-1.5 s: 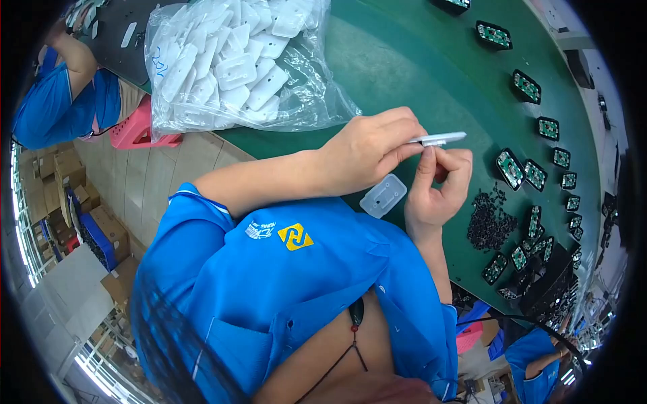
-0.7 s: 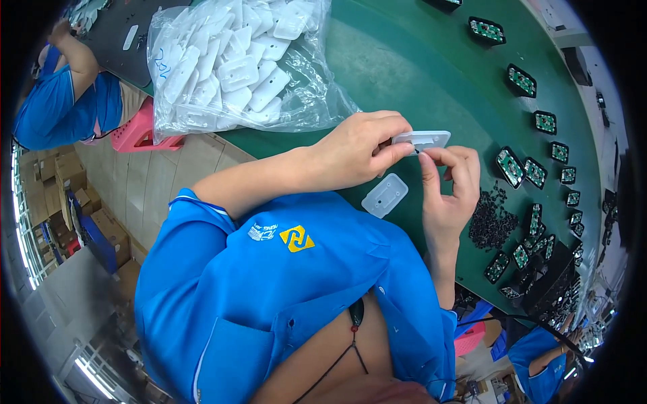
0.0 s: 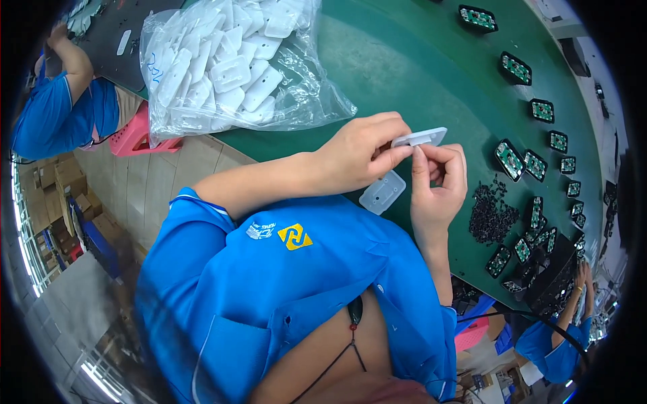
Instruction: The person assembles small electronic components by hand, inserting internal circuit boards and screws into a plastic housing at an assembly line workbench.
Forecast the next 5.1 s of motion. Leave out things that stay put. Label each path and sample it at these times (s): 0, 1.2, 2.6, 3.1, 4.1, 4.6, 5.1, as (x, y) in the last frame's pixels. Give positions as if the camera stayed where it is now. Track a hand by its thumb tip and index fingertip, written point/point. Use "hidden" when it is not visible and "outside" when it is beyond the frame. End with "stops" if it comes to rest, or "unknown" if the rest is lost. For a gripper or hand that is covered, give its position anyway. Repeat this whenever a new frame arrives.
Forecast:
white plastic cover: (421, 137) (406, 101) (424, 95) (417, 95) (414, 96) (403, 97) (402, 98)
small black plug: (413, 146) (401, 94) (424, 92) (421, 92) (419, 95) (414, 98) (410, 100)
left hand: (405, 152)/(406, 146) (402, 78)/(404, 74) (409, 115)/(417, 79) (400, 111)/(409, 80) (398, 115)/(406, 81) (389, 117)/(413, 89) (376, 122)/(400, 97)
right hand: (412, 150)/(420, 153) outside (476, 98)/(475, 90) (430, 94)/(432, 90) (426, 99)/(429, 93) (421, 102)/(426, 98) (418, 102)/(420, 98)

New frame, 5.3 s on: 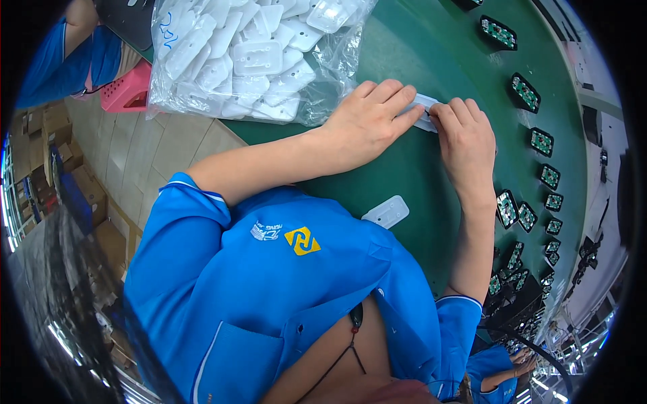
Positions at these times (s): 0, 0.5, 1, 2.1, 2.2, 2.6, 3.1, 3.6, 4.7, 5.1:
white plastic cover: (424, 111) (421, 111) (419, 112) (416, 112) (415, 112) (415, 112) (416, 116) (395, 109) outside outside
black housing with circuit board: hidden hidden hidden hidden hidden hidden (463, 141) (417, 115) outside outside
left hand: (395, 127)/(417, 107) (389, 127)/(416, 109) (390, 127)/(416, 109) (383, 126)/(415, 113) (384, 124)/(415, 112) (385, 122)/(415, 111) (387, 117)/(417, 99) (377, 103)/(411, 85) outside outside
right hand: (436, 119)/(438, 115) (436, 122)/(435, 115) (436, 124)/(433, 114) (432, 124)/(427, 115) (431, 124)/(427, 113) (436, 128)/(429, 115) (454, 132)/(465, 109) (423, 132)/(433, 104) (503, 151)/(510, 134) (454, 232)/(455, 218)

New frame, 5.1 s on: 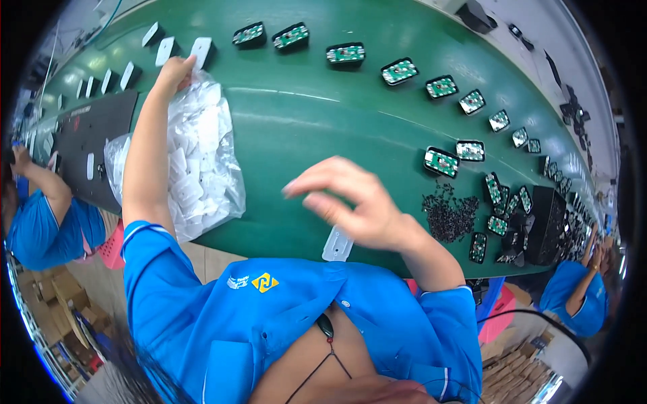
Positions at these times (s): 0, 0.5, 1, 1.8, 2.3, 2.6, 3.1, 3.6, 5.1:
white plastic cover: (201, 52) (181, 59) stops
black housing with circuit board: (209, 56) (191, 61) stops
white plastic cover: hidden hidden hidden hidden hidden hidden (176, 151) (334, 223) hidden
left hand: (195, 53)/(191, 72) (176, 134)/(171, 108) (163, 189)/(160, 177) (184, 171)/(179, 156) (197, 175)/(178, 148) (197, 165)/(177, 147) (188, 158)/(170, 157) (342, 193)/(356, 167) (268, 64)/(251, 19)
right hand: (309, 203)/(293, 194) outside outside (450, 192)/(453, 184) (460, 183)/(463, 181) (470, 186)/(470, 182) (455, 173)/(451, 167) (351, 179)/(353, 149) (390, 78)/(402, 43)

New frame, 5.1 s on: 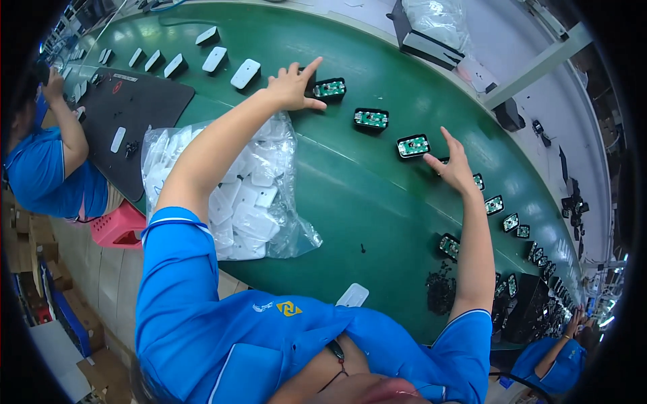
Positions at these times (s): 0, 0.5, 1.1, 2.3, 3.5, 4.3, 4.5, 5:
bunch of black housings with circuit boards: (371, 119) (392, 133) (421, 154) (514, 299) hidden hidden hidden hidden
black housing with circuit board: (477, 183) (477, 183) (477, 183) (477, 183) (497, 250) hidden hidden hidden
black housing with circuit board: (493, 205) (493, 205) (493, 205) (493, 205) (473, 178) (485, 262) (488, 264) hidden
black housing with circuit board: hidden hidden hidden hidden (515, 262) (510, 256) (520, 257) (528, 287)
left hand: (322, 110)/(319, 60) (376, 151)/(399, 115) (406, 165)/(414, 125) (494, 305)/(520, 294) (464, 258)/(488, 247) (484, 275)/(501, 263) (466, 234)/(482, 218) (241, 211)/(235, 208)
right hand: (425, 156)/(444, 126) (392, 149)/(399, 119) (418, 164)/(435, 140) (516, 289)/(536, 283) (473, 194)/(479, 172) (510, 248)/(522, 243) (513, 254)/(524, 243) (525, 288)/(535, 278)

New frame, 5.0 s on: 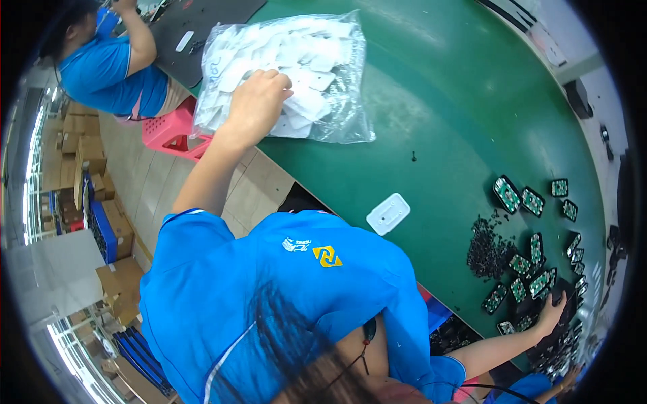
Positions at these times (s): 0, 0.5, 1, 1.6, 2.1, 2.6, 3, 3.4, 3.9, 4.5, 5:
small black plug: (413, 156) (413, 156) (430, 158) (451, 161) (437, 170) (450, 178) (441, 173) (441, 172) (429, 161) (416, 151) (424, 154)
white plastic cover: hidden hidden hidden (402, 157) (416, 190) (438, 177) (446, 174) (445, 175) (434, 180) (412, 156) (422, 159)
left hand: (290, 95)/(283, 93) (321, 93)/(315, 76) (318, 99)/(311, 78) (399, 146)/(415, 132) (423, 178)/(428, 171) (431, 167)/(434, 161) (431, 175)/(436, 171) (433, 177)/(433, 171) (425, 178)/(423, 173) (412, 134)/(413, 136) (421, 177)/(433, 140)
right hand: (552, 295)/(565, 289) (482, 195)/(491, 187) (411, 164)/(414, 158) (454, 166)/(458, 162) (439, 180)/(443, 175) (447, 190)/(452, 192) (439, 182)/(444, 188) (435, 180)/(441, 189) (429, 187)/(437, 186) (431, 207)/(445, 199) (468, 211)/(488, 199)

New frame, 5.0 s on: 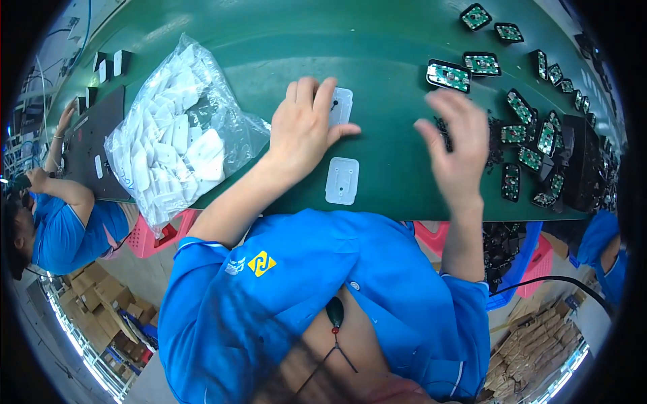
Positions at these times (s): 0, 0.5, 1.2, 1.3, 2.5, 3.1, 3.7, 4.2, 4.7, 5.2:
white plastic cover: (339, 107) (328, 103) (327, 104) (327, 105) hidden hidden hidden hidden outside outside
black housing with circuit board: (475, 17) (475, 17) (362, 41) (364, 51) (314, 105) hidden hidden hidden outside outside
white plastic cover: (343, 181) (343, 181) (343, 181) (343, 181) (343, 181) (343, 181) (343, 181) (344, 178) (363, 114) (342, 112)
small black plug: hidden hidden hidden hidden hidden hidden hidden hidden (372, 84) (349, 87)
left hand: (352, 124)/(334, 83) (313, 123)/(325, 82) (313, 121)/(323, 87) (318, 120)/(326, 86) (311, 128)/(318, 95) outside/(299, 6) (348, 161)/(358, 117) (340, 183)/(351, 142) (357, 91)/(362, 77) (345, 95)/(342, 90)
right hand: (419, 126)/(431, 100) (492, 50)/(488, 24) (372, 42)/(379, 33) (379, 46)/(391, 45) (354, 112)/(333, 92) (390, 153)/(391, 134) (468, 110)/(472, 104) (469, 126)/(466, 118) (370, 90)/(377, 96) (354, 83)/(353, 87)

